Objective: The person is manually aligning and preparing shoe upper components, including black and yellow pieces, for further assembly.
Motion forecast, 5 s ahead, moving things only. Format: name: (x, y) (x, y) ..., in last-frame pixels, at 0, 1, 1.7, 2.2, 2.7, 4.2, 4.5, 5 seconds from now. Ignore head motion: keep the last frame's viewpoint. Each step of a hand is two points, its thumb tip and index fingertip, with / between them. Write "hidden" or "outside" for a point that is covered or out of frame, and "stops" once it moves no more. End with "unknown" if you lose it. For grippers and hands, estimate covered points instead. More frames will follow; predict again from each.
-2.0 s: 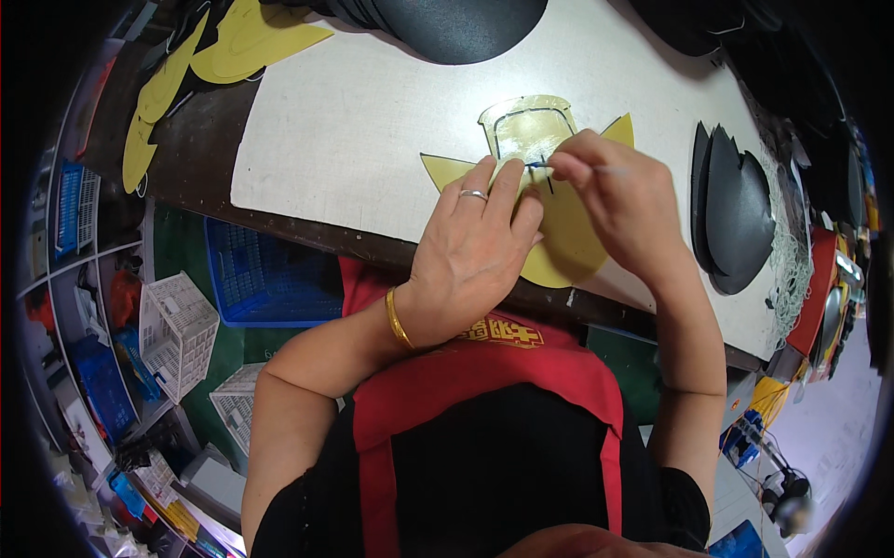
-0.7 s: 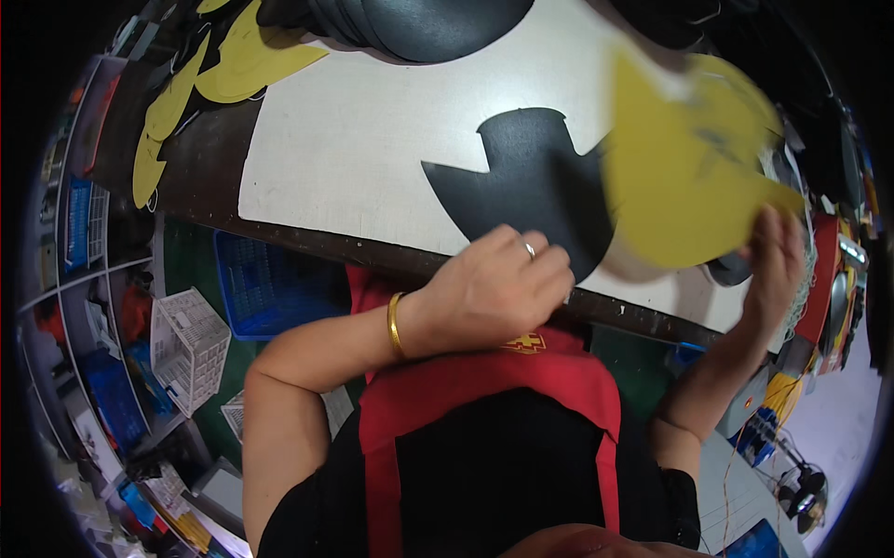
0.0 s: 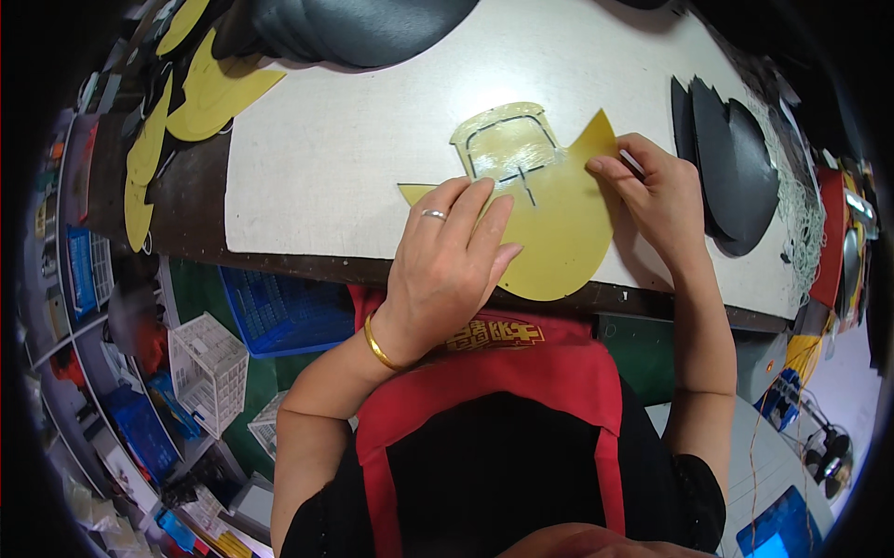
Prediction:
yellow shoe upper template: (531, 209) (537, 212) (541, 209) (536, 206) (574, 195) (542, 207) stops
thin marking pen: (627, 163) (529, 131) (595, 156) (546, 95) hidden (624, 151) (622, 159) (627, 159)
left hand: (505, 247)/(503, 198) (511, 244)/(516, 200) (513, 244)/(517, 199) (508, 240)/(513, 197) (489, 206)/(498, 164) (513, 256)/(516, 206) (514, 255)/(515, 208) (522, 256)/(521, 210)
right hand: (594, 159)/(609, 149) (504, 123)/(504, 125) (567, 147)/(583, 153) (529, 88)/(531, 92) (680, 158)/(673, 143) (593, 149)/(613, 147) (593, 153)/(615, 152) (603, 154)/(622, 148)

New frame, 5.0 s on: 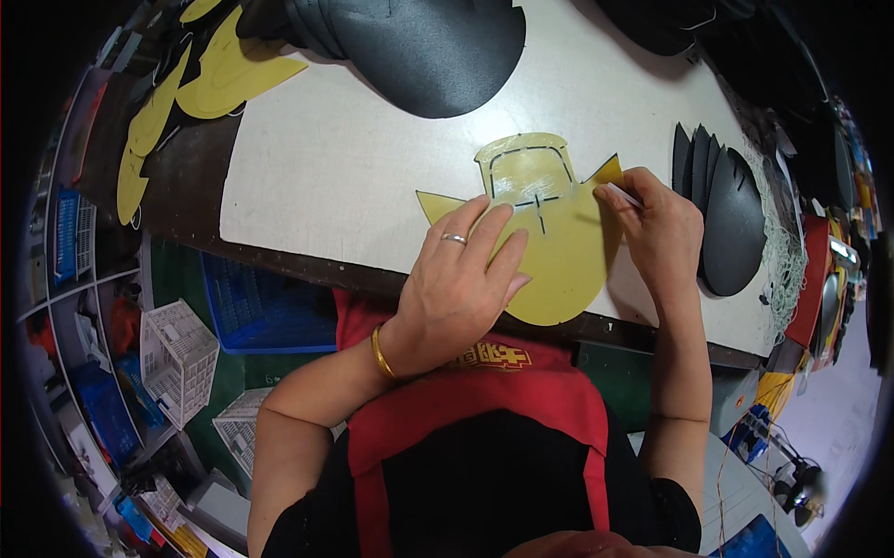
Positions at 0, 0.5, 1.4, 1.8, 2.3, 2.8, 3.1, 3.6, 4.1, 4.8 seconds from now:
yellow shoe upper template: (545, 234) (548, 230) (545, 230) (543, 223) (767, 212) (534, 227) (532, 229) (528, 233) (538, 228) (540, 229)
thin marking pen: (624, 197) (603, 174) (580, 222) (597, 201) (613, 181) (626, 163) (622, 174) (603, 190) (598, 188) (588, 186)
black leather shoe upper: hidden hidden hidden hidden (713, 230) (734, 221) stops
black leather shoe upper: (440, 50) (440, 50) (440, 50) (440, 50) (492, 154) (467, 148) hidden hidden hidden hidden
left hand: (513, 280)/(519, 235) (514, 272)/(522, 231) (518, 276)/(526, 231) (511, 261)/(524, 218) (507, 252)/(501, 234) (500, 284)/(499, 235) (505, 282)/(508, 233) (504, 284)/(503, 233) (510, 282)/(513, 231) (513, 284)/(508, 229)
right hand: (602, 190)/(621, 186) (582, 158)/(578, 159) (569, 206)/(585, 209) (610, 193)/(614, 182) (805, 263)/(799, 250) (590, 171)/(601, 168) (585, 169)/(597, 168) (583, 178)/(598, 175) (622, 151)/(630, 149) (561, 175)/(566, 176)

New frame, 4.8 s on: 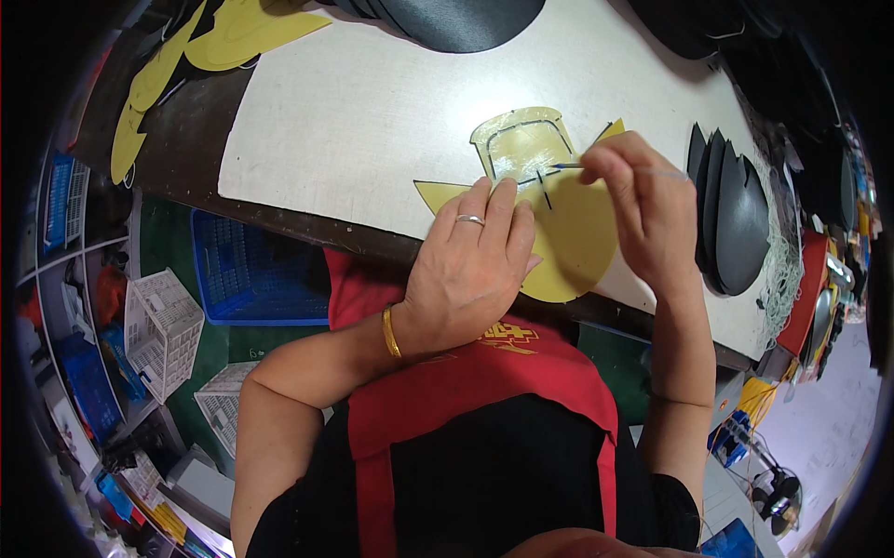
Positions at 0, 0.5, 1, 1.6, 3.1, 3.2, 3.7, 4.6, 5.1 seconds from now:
yellow shoe upper template: (550, 211) (544, 208) (736, 203) (666, 160) (535, 201) (534, 203) (534, 204) (537, 207) (536, 194)
thin marking pen: (612, 169) (645, 183) hidden hidden (618, 141) (614, 140) (610, 144) (576, 174) (593, 171)
black leather shoe upper: hidden hidden (733, 295) (741, 223) stops
black leather shoe upper: (464, 18) (464, 18) outside (553, 180) hidden hidden hidden hidden hidden
left hand: (523, 262)/(525, 205) (517, 259)/(519, 200) (480, 114)/(495, 73) (527, 277)/(550, 265) (509, 247)/(521, 186) (506, 250)/(518, 189) (506, 250)/(513, 195) (516, 251)/(522, 200) (511, 238)/(517, 193)
right hand: (587, 154)/(589, 158) (633, 151)/(623, 154) (780, 235)/(776, 221) (737, 219)/(745, 224) (589, 137)/(602, 131) (587, 138)/(600, 131) (593, 141)/(605, 134) (557, 156)/(564, 160) (559, 159)/(572, 165)

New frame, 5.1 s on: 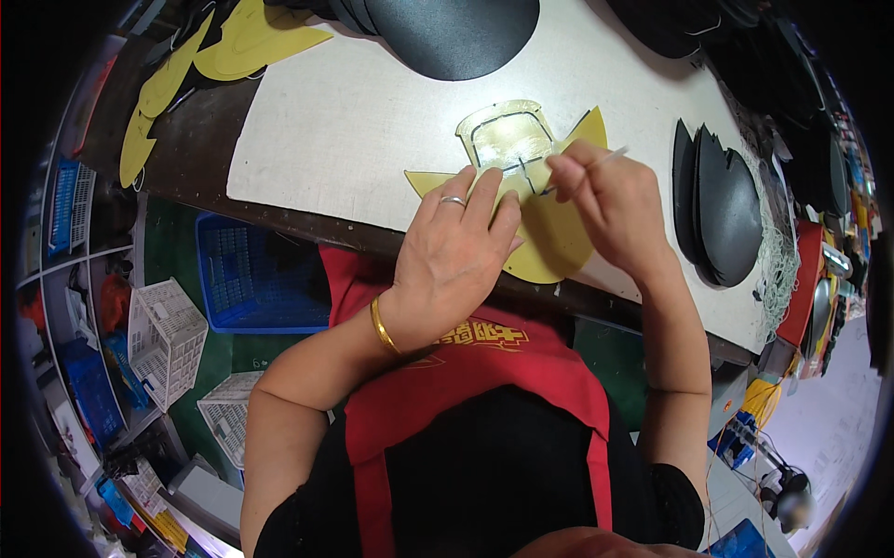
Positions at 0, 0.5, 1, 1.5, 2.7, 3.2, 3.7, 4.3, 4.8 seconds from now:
yellow shoe upper template: (531, 198) (528, 183) (731, 211) (540, 202) (533, 218) (545, 215) (546, 216) (541, 209) (751, 231)
thin marking pen: (583, 170) (611, 143) (626, 146) (640, 149) (620, 163) (537, 149) (561, 185) hidden hidden
black leather shoe upper: hidden hidden (691, 198) (731, 211) (731, 211) (731, 211) (731, 211) (731, 211) hidden
black leather shoe upper: (455, 29) (455, 29) (475, 63) (482, 134) hidden hidden hidden hidden (710, 218)
black leather shoe upper: hidden hidden (478, 43) (478, 43) (478, 43) (478, 43) (478, 43) (478, 43) (485, 83)
left hand: (507, 239)/(511, 195) (506, 231)/(509, 188) (487, 142)/(477, 120) (480, 203)/(487, 184) (507, 253)/(513, 204) (512, 249)/(520, 203) (513, 249)/(518, 202) (508, 245)/(518, 198) (494, 173)/(492, 147)
right hand: (550, 160)/(562, 166) (588, 133)/(599, 127) (786, 244)/(790, 236) (614, 149)/(614, 149) (597, 155)/(608, 152) (521, 132)/(523, 138) (553, 178)/(563, 175) (609, 153)/(616, 151) (791, 265)/(794, 264)

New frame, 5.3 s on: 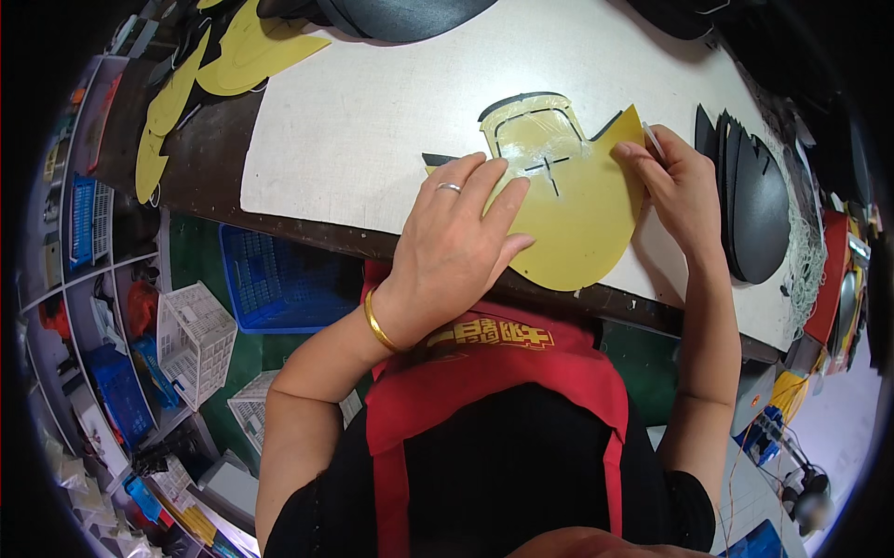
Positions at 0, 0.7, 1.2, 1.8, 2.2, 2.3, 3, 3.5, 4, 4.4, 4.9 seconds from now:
yellow shoe upper template: (556, 198) (549, 195) (555, 194) (558, 194) (556, 191) (557, 188) (788, 208) (561, 205) stops
thin marking pen: (654, 142) (640, 143) (566, 131) (580, 164) (661, 160) (661, 159) (656, 154) (653, 150) (643, 162) (645, 162) (591, 146)
black leather shoe upper: (514, 99) hidden hidden hidden hidden hidden (731, 205) (766, 212) stops
black leather shoe upper: (412, 14) (412, 14) (412, 14) (412, 14) (412, 14) (412, 14) (503, 109) hidden hidden hidden hidden
left hand: (521, 239)/(525, 187) (524, 229)/(524, 184) (524, 231)/(533, 184) (529, 230)/(532, 181) (527, 229)/(533, 181) (527, 225)/(534, 177) (529, 204)/(531, 185) (521, 250)/(526, 197) (525, 259)/(530, 208) (527, 258)/(534, 207) (533, 252)/(538, 204)
right hand: (623, 145)/(630, 146) (610, 143)/(621, 142) (553, 116)/(551, 121) (567, 159)/(579, 161) (647, 123)/(635, 129) (651, 118)/(646, 116) (828, 269)/(827, 254) (622, 154)/(630, 154) (614, 156)/(626, 150) (617, 156)/(629, 148) (587, 130)/(584, 136)

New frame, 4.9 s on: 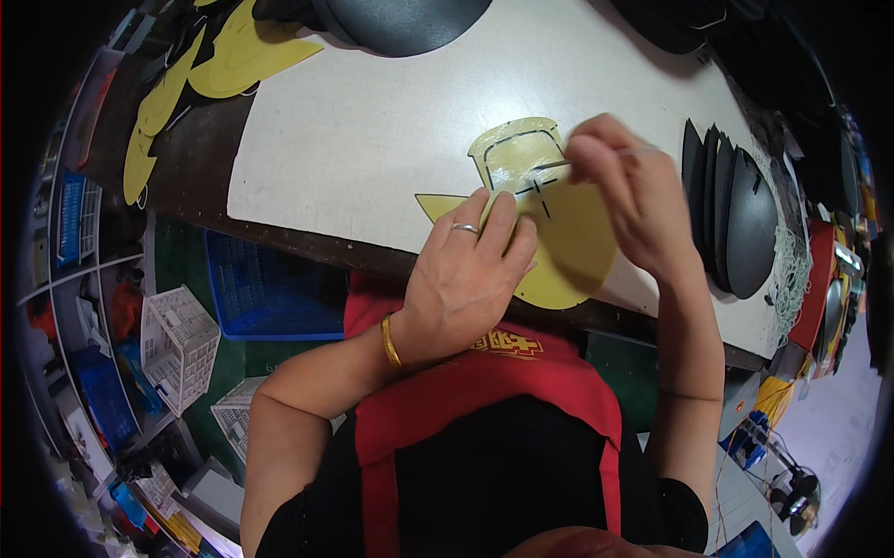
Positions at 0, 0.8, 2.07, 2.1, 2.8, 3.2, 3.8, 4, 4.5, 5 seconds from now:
yellow shoe upper template: (549, 219) (553, 217) (768, 221) (743, 199) (532, 199) (532, 203) (541, 203) (541, 202) (533, 201) (546, 206)
thin marking pen: (580, 160) (581, 176) hidden hidden (618, 163) (607, 181) (531, 135) (573, 121) (574, 188) hidden
black leather shoe upper: hidden hidden (711, 236) (748, 217) stops
black leather shoe upper: (408, 20) (408, 20) (510, 154) (517, 164) (418, 159) hidden hidden hidden hidden hidden
left hand: (519, 264)/(525, 216) (523, 258)/(527, 210) (505, 235)/(522, 216) (513, 262)/(532, 243) (498, 246)/(507, 188) (497, 251)/(504, 193) (506, 255)/(513, 198) (508, 255)/(514, 197) (503, 252)/(510, 196) (506, 249)/(520, 192)
right hand: (577, 144)/(573, 149) (576, 175)/(588, 174) (803, 286)/(800, 269) (784, 269)/(783, 251) (592, 158)/(604, 156) (593, 166)/(609, 166) (515, 118)/(514, 128) (567, 114)/(579, 114) (555, 171)/(569, 171) (628, 183)/(633, 168)

